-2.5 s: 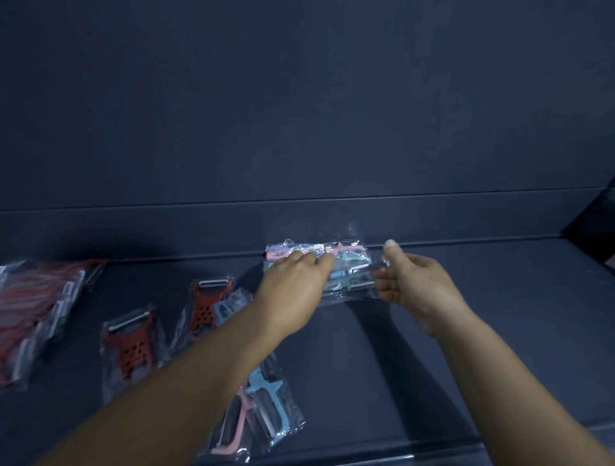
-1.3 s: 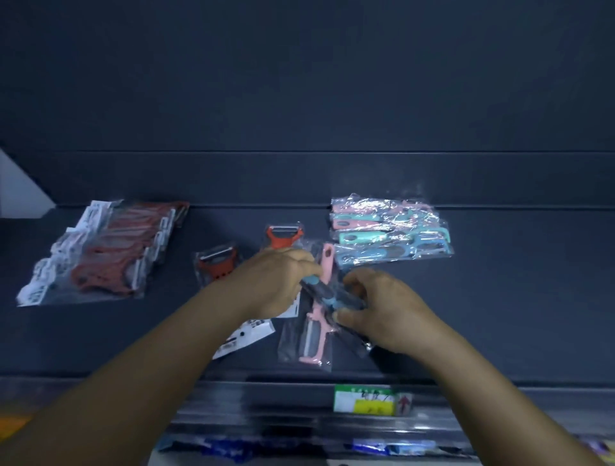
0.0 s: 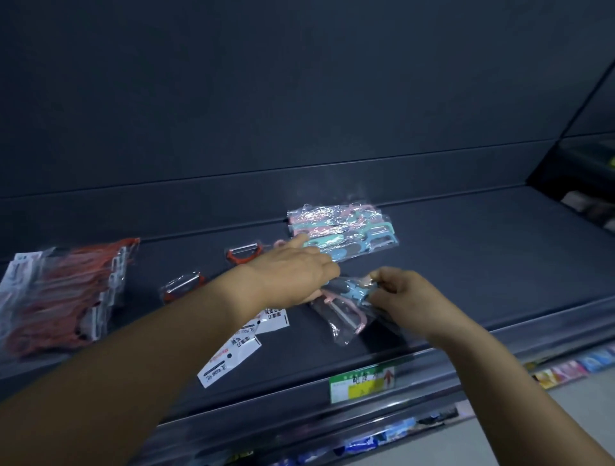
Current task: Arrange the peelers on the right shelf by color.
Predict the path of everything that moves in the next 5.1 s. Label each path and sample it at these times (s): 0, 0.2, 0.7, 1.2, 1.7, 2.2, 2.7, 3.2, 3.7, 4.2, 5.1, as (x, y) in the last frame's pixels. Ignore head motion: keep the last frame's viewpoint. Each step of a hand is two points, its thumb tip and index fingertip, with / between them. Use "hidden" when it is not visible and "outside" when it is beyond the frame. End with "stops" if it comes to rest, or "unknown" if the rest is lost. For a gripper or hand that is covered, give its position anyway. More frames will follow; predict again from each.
blue peeler in clear bag: (344, 286) (354, 268) (371, 245) (360, 260) (357, 266) (364, 267) stops
pink peeler in clear bag: (325, 296) (344, 282) (349, 264) (353, 250) stops
red peeler in labeled bag: (184, 290) (184, 290) (184, 290) (184, 290) (184, 290) (184, 290) (184, 290) (178, 307) (178, 317) (39, 357) (21, 349)
red peeler in labeled bag: (245, 257) (245, 257) (245, 257) (245, 257) (245, 257) (245, 257) (245, 257) (231, 314) (239, 328) (195, 358) (43, 371)
left hand: (325, 286)/(332, 274) (341, 266)/(340, 252) (349, 249)/(353, 232) (341, 290)/(340, 266) (354, 275)/(310, 233) (347, 270)/(323, 230) (285, 284)/(255, 249) (191, 319)/(189, 307) (164, 335)/(167, 303) (15, 368)/(51, 322) (3, 389)/(28, 333)
right hand: (370, 293)/(364, 295) (390, 268)/(390, 268) (408, 236)/(405, 231) (390, 249)/(395, 249) (380, 261)/(383, 236) (381, 253)/(375, 225) (307, 268)/(299, 234) (239, 309)/(230, 319) (241, 311)/(251, 291) (216, 328)/(217, 329) (86, 349)/(98, 331)

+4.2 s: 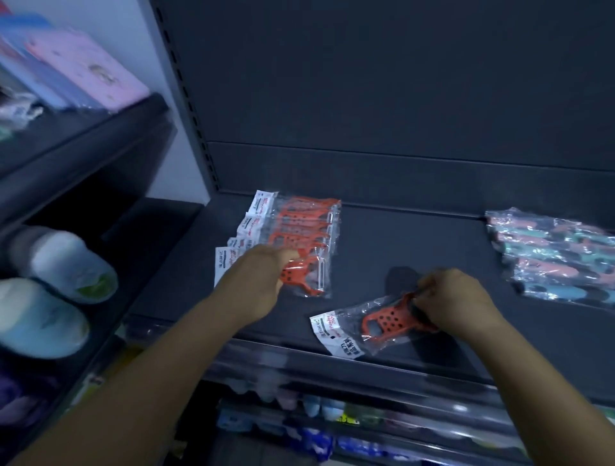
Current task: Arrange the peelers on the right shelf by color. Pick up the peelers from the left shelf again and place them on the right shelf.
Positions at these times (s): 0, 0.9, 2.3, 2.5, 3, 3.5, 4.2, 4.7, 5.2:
red peeler in labeled bag: (293, 274) (285, 263) hidden hidden hidden hidden hidden hidden hidden
red peeler in labeled bag: (391, 321) (284, 285) hidden hidden hidden hidden hidden hidden hidden
left hand: (278, 276)/(301, 250) (271, 288)/(288, 253) outside outside outside outside unknown
right hand: (420, 301)/(419, 302) (320, 280)/(325, 269) outside outside outside outside outside outside outside

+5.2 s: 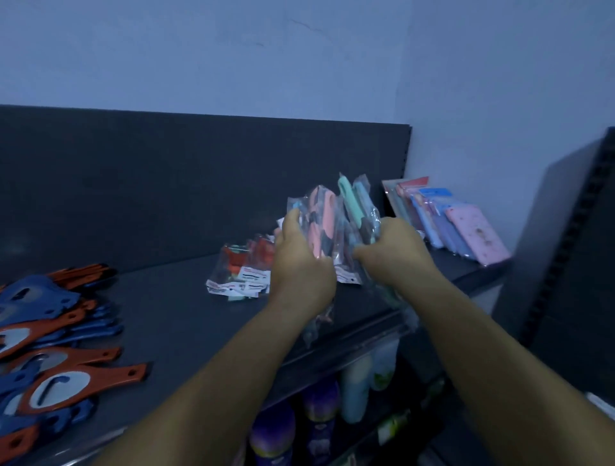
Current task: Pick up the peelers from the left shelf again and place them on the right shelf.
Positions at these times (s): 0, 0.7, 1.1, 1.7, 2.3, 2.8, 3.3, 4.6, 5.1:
mint green peeler in clear bag: (357, 216) outside hidden outside outside outside hidden hidden hidden
blue peeler in clear bag: (370, 216) outside hidden outside hidden hidden hidden hidden hidden
blue peeler in clear bag: (298, 219) outside hidden outside outside stops
pink peeler in clear bag: (315, 226) outside hidden outside outside stops
pink peeler in clear bag: (328, 235) outside hidden outside hidden hidden hidden outside outside
left hand: (322, 256)/(299, 200) outside unknown
right hand: (360, 249)/(365, 249) outside unknown

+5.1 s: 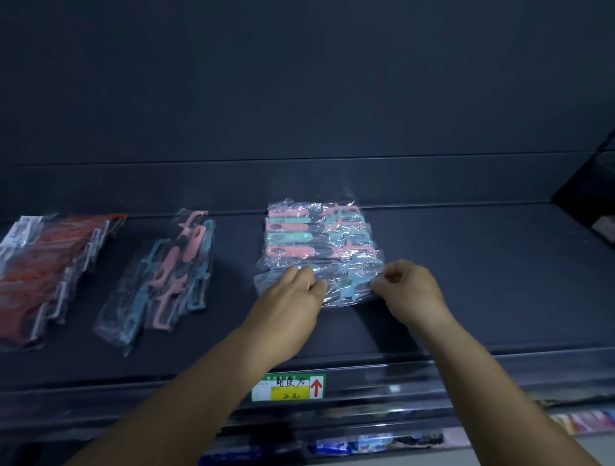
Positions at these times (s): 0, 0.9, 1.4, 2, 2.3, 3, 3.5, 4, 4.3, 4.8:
blue peeler in clear bag: (141, 293) (141, 293) (141, 293) (138, 281) (130, 267) (168, 241) (154, 243) (255, 261) (303, 295) (322, 305)
pink peeler in clear bag: (178, 247) (178, 247) (178, 247) (178, 247) (178, 247) (177, 229) (169, 230) (286, 257) (330, 294) (320, 302)
left hand: (303, 299)/(322, 281) (297, 294)/(321, 261) (183, 283)/(176, 251) (147, 290)/(135, 268) (135, 279)/(120, 258) (173, 253)/(159, 239) (148, 259)/(145, 259) (232, 268)/(245, 255) (284, 298)/(297, 285) (306, 305)/(317, 287)
right hand: (374, 281)/(375, 279) (353, 286)/(361, 242) (214, 280)/(216, 244) (191, 280)/(207, 265) (205, 276)/(210, 257) (219, 267)/(225, 249) (208, 260)/(216, 246) (325, 248)/(325, 235) (367, 282)/(369, 287) (394, 285)/(385, 291)

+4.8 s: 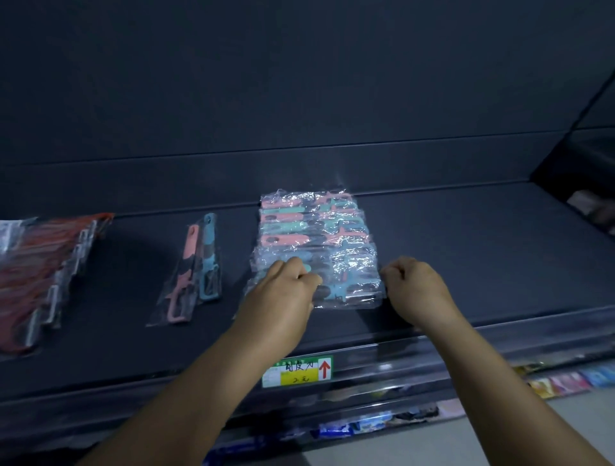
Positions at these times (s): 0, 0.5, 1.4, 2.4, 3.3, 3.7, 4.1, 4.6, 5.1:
blue peeler in clear bag: (325, 290) (318, 307) (314, 311) (314, 311) (314, 311) hidden hidden hidden hidden
pink peeler in clear bag: (323, 288) (313, 297) (325, 288) stops
pink peeler in clear bag: (184, 270) (184, 270) (177, 268) (186, 260) (304, 276) (333, 303) (328, 297) (319, 285) (319, 325)
blue peeler in clear bag: (209, 257) (209, 257) (196, 255) (191, 254) (300, 291) (343, 325) (339, 326) (333, 317) (333, 317)
left hand: (310, 291)/(318, 273) (315, 300)/(315, 260) (185, 274)/(168, 280) (198, 271)/(195, 272) (287, 293)/(292, 280) (327, 320)/(325, 294) (322, 299)/(314, 290) (304, 289)/(300, 287) (305, 327)/(292, 342)
right hand: (392, 266)/(384, 273) (348, 273)/(352, 251) (211, 280)/(209, 276) (193, 285)/(207, 267) (342, 245)/(330, 269) (381, 301)/(383, 310) (377, 280)/(379, 293) (372, 289)/(383, 275) (380, 301)/(380, 307)

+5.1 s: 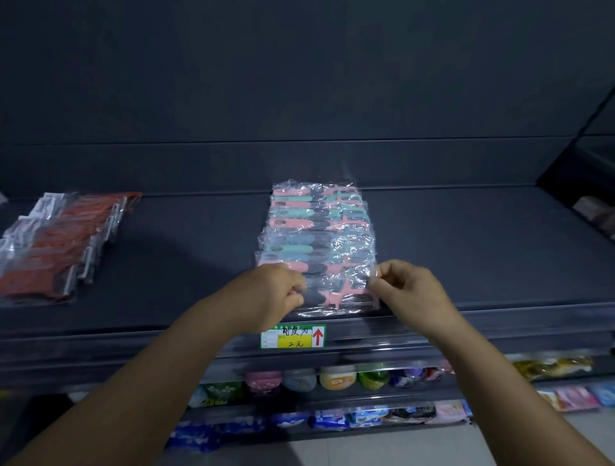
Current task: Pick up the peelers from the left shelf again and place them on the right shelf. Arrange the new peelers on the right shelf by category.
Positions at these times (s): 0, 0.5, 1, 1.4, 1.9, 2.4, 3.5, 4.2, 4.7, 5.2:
pink peeler in clear bag: (315, 296) (321, 299) (323, 298) (337, 299) (337, 299) (337, 299) hidden hidden hidden hidden
left hand: (302, 296)/(290, 307) (309, 297)/(312, 292) (313, 300)/(271, 241) (312, 254)/(256, 218) (315, 242)/(264, 212) (305, 243)/(277, 208) outside unknown
right hand: (372, 279)/(372, 284) (370, 290)/(371, 285) (343, 302)/(359, 259) (351, 271)/(376, 241) (342, 257)/(369, 221) (345, 247)/(375, 213) outside outside outside outside

